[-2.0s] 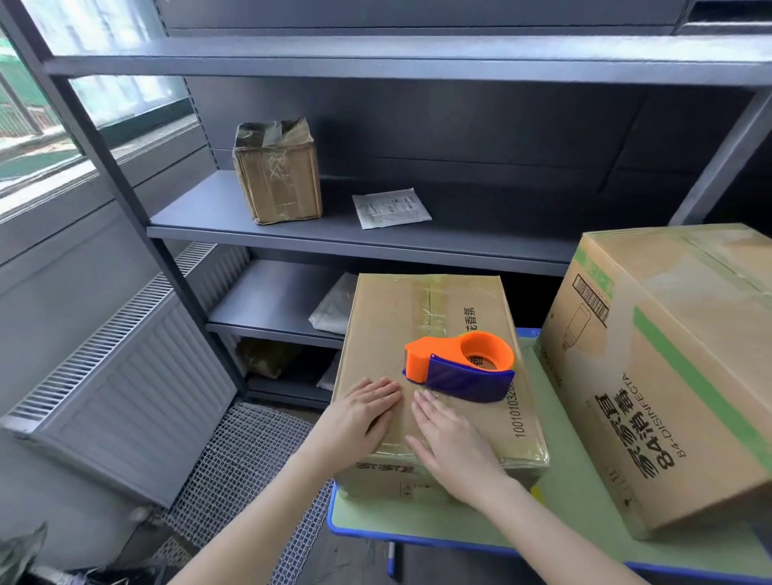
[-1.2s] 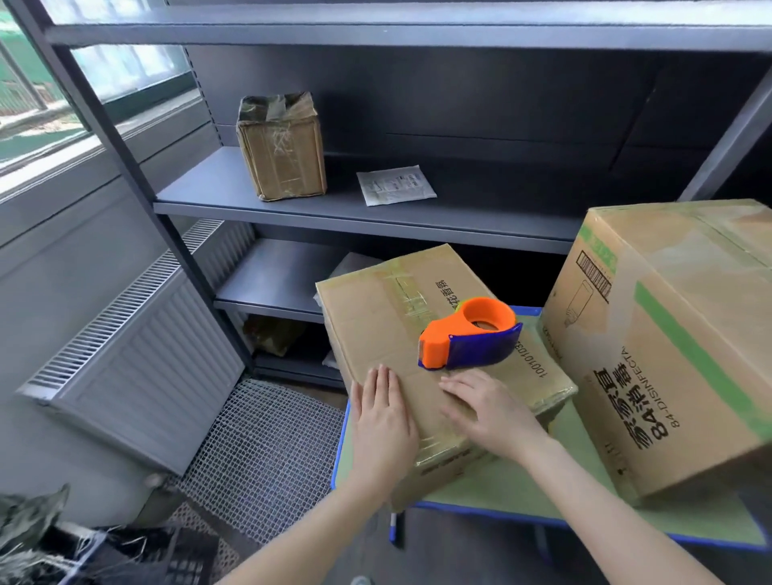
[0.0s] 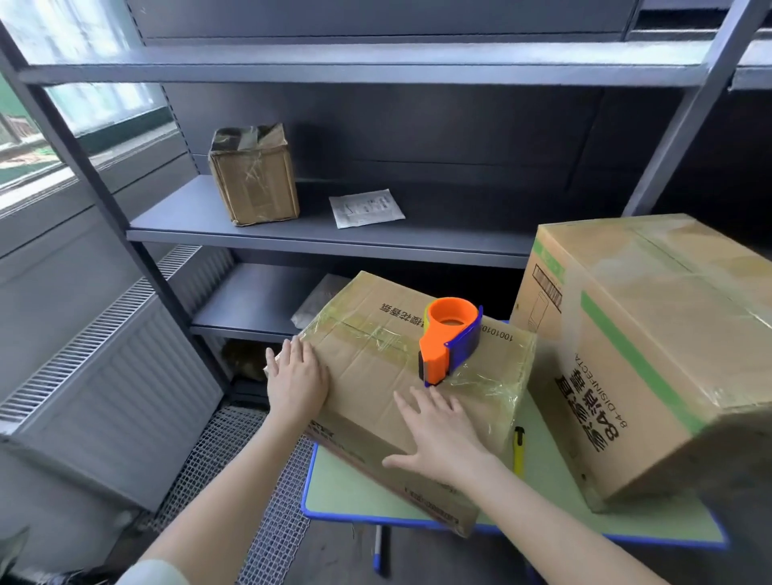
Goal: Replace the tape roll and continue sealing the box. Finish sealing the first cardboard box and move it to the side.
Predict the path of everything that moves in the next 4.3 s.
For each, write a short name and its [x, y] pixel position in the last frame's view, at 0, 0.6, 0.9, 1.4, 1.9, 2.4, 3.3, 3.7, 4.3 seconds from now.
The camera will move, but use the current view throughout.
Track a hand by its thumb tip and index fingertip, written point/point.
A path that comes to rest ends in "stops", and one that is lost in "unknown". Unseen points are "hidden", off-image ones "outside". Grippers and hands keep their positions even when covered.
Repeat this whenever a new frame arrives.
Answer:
smaller cardboard box with yellowish tape: [413, 388] [413, 378] [414, 376] [397, 369] [400, 365] [391, 361] [393, 353] [396, 356] [390, 359]
orange and blue tape dispenser: [449, 338] [449, 338] [449, 338] [449, 338] [449, 338] [449, 338] [449, 338] [371, 269] [381, 270]
left hand: [317, 357]/[304, 338] [317, 401]/[299, 386] [318, 387]/[302, 369] [329, 418]/[323, 412] [305, 419]/[322, 381] [337, 408]/[326, 362] [410, 429]/[400, 410] [361, 303]/[352, 280] [362, 295]/[360, 294]
right hand: [383, 456]/[393, 383] [425, 428]/[406, 380] [399, 427]/[404, 377] [421, 404]/[402, 372] [310, 447]/[347, 384] [388, 445]/[366, 395] [429, 410]/[403, 387] [417, 382]/[401, 371] [420, 376]/[409, 366]

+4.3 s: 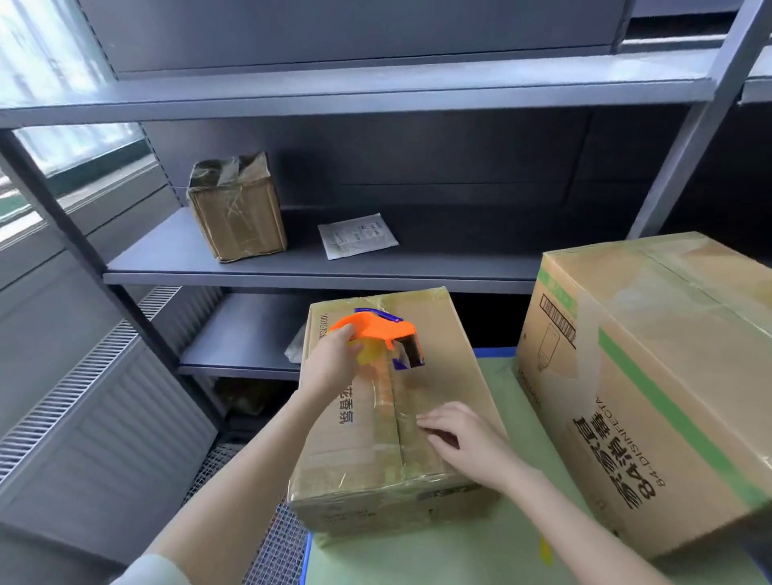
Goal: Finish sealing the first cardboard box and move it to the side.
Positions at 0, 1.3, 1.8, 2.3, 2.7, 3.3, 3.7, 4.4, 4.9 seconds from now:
orange and blue tape dispenser: [376, 337] [276, 534] hidden hidden outside outside outside outside outside
left hand: [357, 342]/[355, 339] [330, 402]/[336, 424] [279, 423]/[279, 455] [203, 483]/[213, 510] [265, 464]/[258, 501] [266, 476]/[267, 502] [288, 474]/[285, 499] [338, 510]/[338, 468] [305, 492]/[305, 461]
right hand: [426, 432]/[413, 419] [397, 428]/[381, 381] [341, 464]/[340, 403] [424, 467]/[392, 445] [429, 431]/[375, 398] [416, 429]/[362, 397] [407, 439]/[349, 412] [403, 433]/[348, 412] [377, 426]/[322, 412]

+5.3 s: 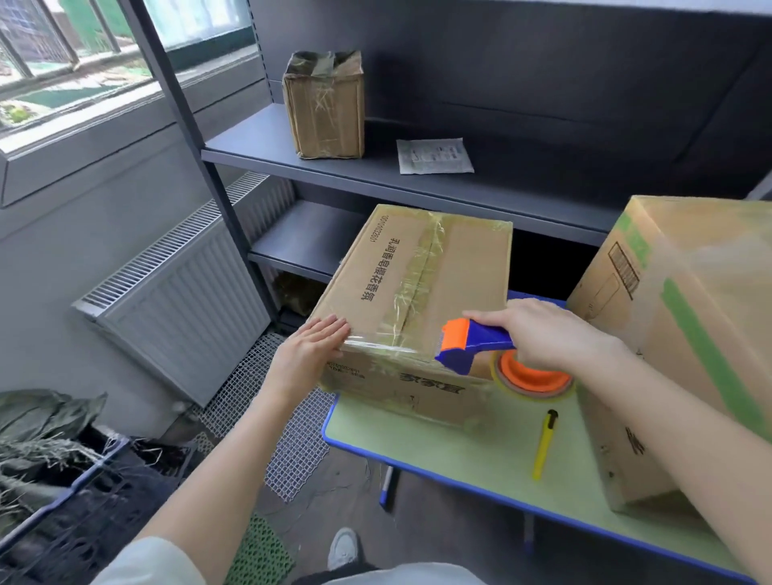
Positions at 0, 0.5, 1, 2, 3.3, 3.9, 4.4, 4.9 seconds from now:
smaller cardboard box with yellowish tape: [416, 311] [415, 309] [404, 299] [407, 302] [395, 297] [396, 292] [402, 295] [405, 292]
orange and blue tape dispenser: [501, 351] [500, 365] [462, 359] [539, 410] [432, 284] [445, 289] stops
left hand: [336, 352]/[343, 326] [433, 390]/[429, 351] [410, 361]/[403, 338] [463, 395]/[477, 355] [367, 348]/[381, 333] [288, 320]/[280, 336] [297, 333]/[287, 346] [298, 328]/[292, 342]
right hand: [506, 324]/[454, 296] [499, 338]/[459, 306] [471, 338]/[429, 301] [561, 390]/[505, 356] [431, 295]/[422, 251] [304, 327]/[295, 300] [308, 333]/[294, 314] [313, 330]/[293, 306]

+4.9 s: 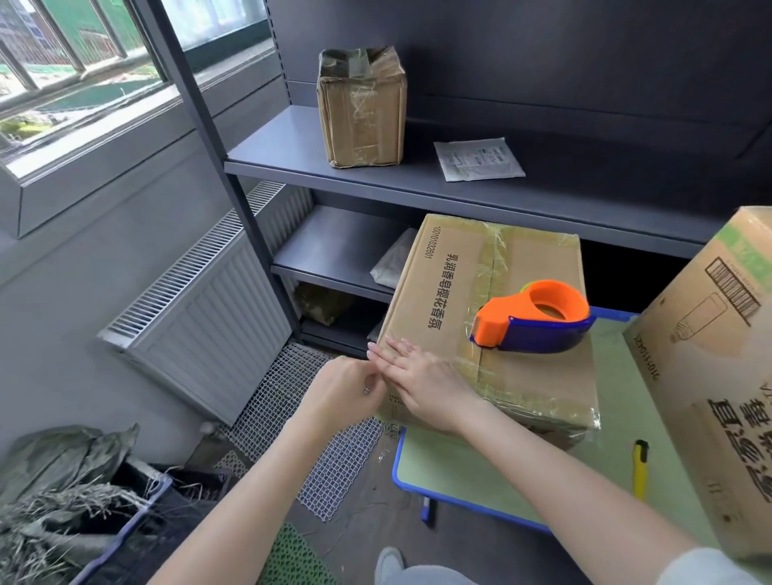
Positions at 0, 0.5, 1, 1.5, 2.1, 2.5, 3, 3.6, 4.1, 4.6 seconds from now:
smaller cardboard box with yellowish tape: [492, 326] [490, 332] [491, 334] [494, 336] [501, 340] [499, 340] [501, 338] [496, 340] [498, 339] [492, 341]
left hand: [378, 373]/[371, 389] [446, 390]/[450, 360] [475, 399]/[475, 362] [535, 417]/[538, 385] [603, 430]/[617, 401] [578, 428]/[588, 399] [582, 444]/[591, 399] [589, 438]/[593, 409] [559, 442]/[593, 409] [451, 362]/[459, 336]
right hand: [391, 373]/[365, 345] [458, 393]/[445, 351] [492, 400]/[481, 347] [542, 410]/[526, 368] [635, 419]/[606, 373] [608, 415]/[621, 415] [603, 421]/[629, 419] [608, 427]/[640, 455] [600, 420]/[634, 450] [557, 337]/[553, 309]

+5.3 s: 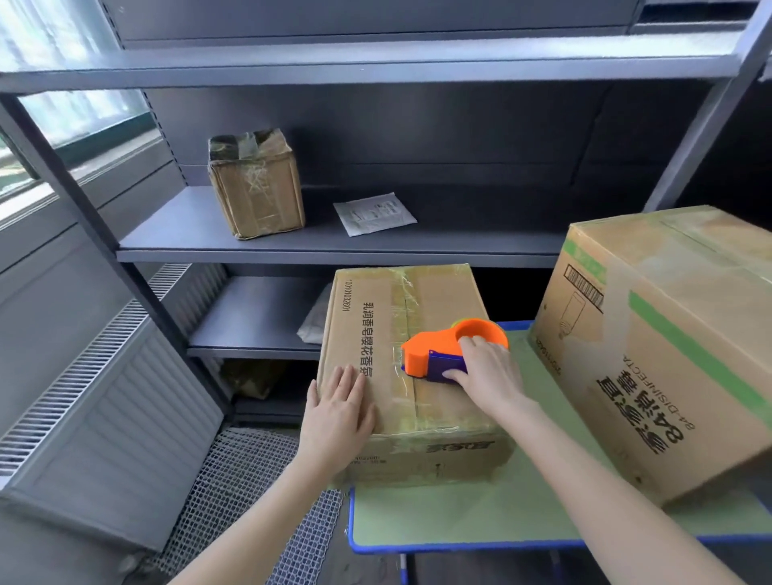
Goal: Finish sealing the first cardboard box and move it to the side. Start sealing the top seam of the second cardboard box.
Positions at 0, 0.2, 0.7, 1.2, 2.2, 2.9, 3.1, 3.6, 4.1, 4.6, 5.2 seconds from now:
orange and blue tape dispenser: [452, 351] [455, 356] [519, 327] [760, 285] outside outside outside outside outside outside [630, 245]
large cardboard box with green stripe: [661, 344] [661, 344] [661, 344] [661, 344] [703, 356] [675, 356] [677, 355] [698, 348] [717, 341] stops
left hand: [371, 398]/[360, 364] [374, 396]/[367, 369] [467, 380]/[482, 357] [661, 315]/[672, 301] [723, 378]/[723, 336] [726, 365]/[658, 317] [748, 375]/[668, 336] [755, 329]/[704, 331] [741, 298]/[748, 280] [725, 254]/[746, 266] [594, 218]/[605, 249]
right hand: [440, 367]/[458, 352] [453, 371]/[461, 346] [511, 342]/[530, 322] [741, 302]/[770, 271] [758, 394]/[742, 336] outside outside outside outside outside [663, 241]/[644, 190]

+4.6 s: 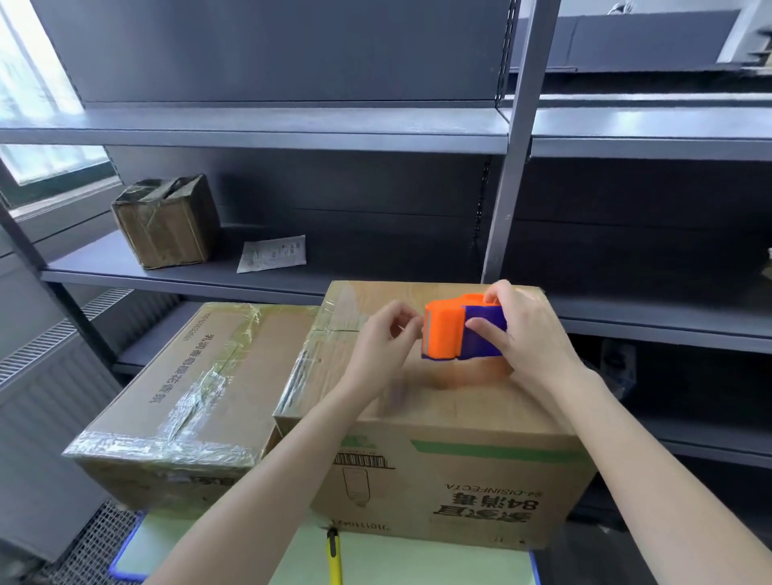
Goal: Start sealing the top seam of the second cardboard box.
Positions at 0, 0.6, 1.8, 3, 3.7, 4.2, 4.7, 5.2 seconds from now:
orange and blue tape dispenser: [464, 328] [361, 302] [425, 307] [414, 318] [412, 316] [393, 307] [400, 313] [482, 322]
large cardboard box with green stripe: [437, 408] [437, 408] [437, 408] [438, 397] [444, 395] [429, 390] [431, 387] [435, 393]
left hand: [417, 318]/[421, 331] [312, 275]/[304, 304] [285, 313]/[281, 327] [311, 353]/[308, 330] [372, 343]/[346, 308] [364, 338]/[346, 296] stops
right hand: [464, 314]/[484, 303] [387, 300]/[369, 253] [434, 297]/[406, 264] [415, 309]/[393, 270] [417, 304]/[397, 266] [394, 287]/[362, 249] [402, 291]/[371, 262] [482, 300]/[442, 270]

